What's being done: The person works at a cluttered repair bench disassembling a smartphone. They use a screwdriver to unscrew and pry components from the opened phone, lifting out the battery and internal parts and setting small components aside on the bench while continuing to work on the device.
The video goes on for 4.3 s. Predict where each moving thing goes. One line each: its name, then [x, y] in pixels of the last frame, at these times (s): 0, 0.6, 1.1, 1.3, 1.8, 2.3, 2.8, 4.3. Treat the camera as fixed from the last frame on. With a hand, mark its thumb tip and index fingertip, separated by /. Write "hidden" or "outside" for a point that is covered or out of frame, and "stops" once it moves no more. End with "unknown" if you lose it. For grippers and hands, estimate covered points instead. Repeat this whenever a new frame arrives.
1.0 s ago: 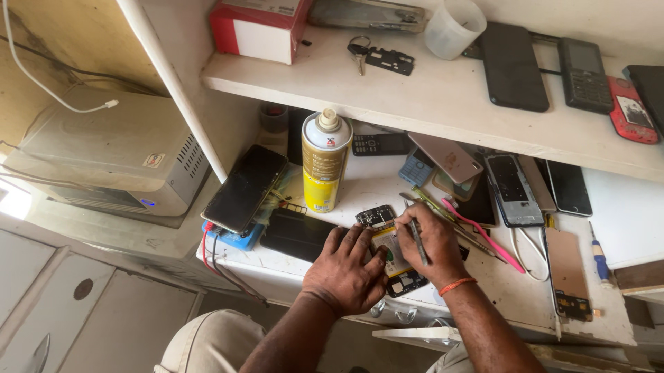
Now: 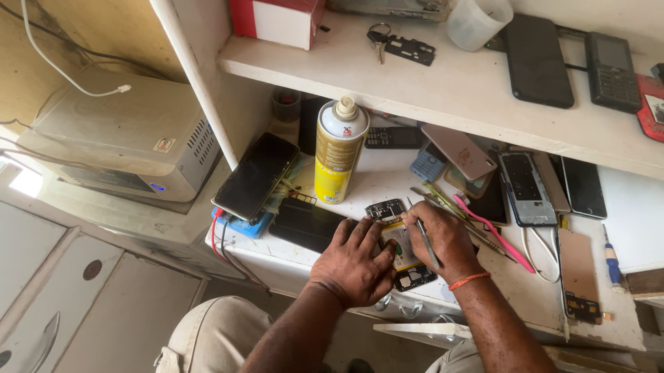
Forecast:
metal tweezers: [426, 241] [419, 254] [405, 270] [416, 257] [442, 224] [423, 247] [413, 241] [469, 232]
right hand: [409, 221]/[414, 218] [410, 237]/[406, 228] [402, 241]/[397, 230] [411, 237]/[405, 230] [425, 215]/[422, 209] [414, 230]/[409, 223] [406, 233]/[403, 223] [449, 224]/[448, 215]

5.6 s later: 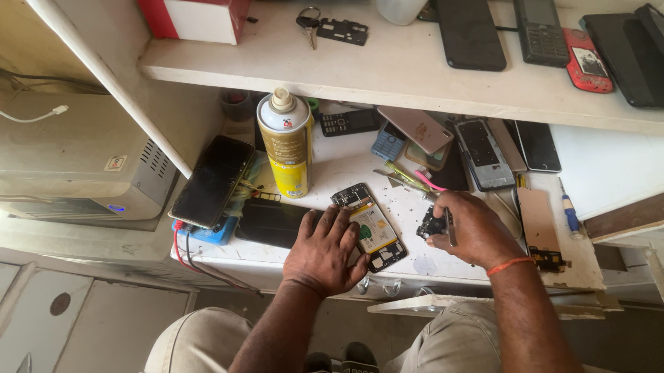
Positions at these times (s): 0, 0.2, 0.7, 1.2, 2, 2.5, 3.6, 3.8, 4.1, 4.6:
metal tweezers: [450, 225] [456, 220] [470, 213] [464, 218] [401, 194] [391, 197] [372, 206] [358, 211] stops
black motherboard cover plate: [432, 223] [430, 224] [432, 212] [430, 207] [350, 193] [345, 196] [338, 198] [330, 198] [326, 198] [322, 199]
left hand: [364, 258]/[350, 222] [364, 258]/[350, 222] [364, 258]/[350, 221] [365, 258]/[351, 221] [365, 259]/[347, 223] [365, 258]/[346, 226] [364, 256]/[345, 209] stops
right hand: [429, 241]/[440, 214] [434, 231]/[444, 211] [444, 213]/[453, 206] [441, 209]/[445, 206] [373, 190]/[379, 185] [371, 196]/[371, 190] [361, 201]/[358, 190] [359, 213]/[346, 197] [359, 217]/[343, 199] [353, 211]/[344, 198]

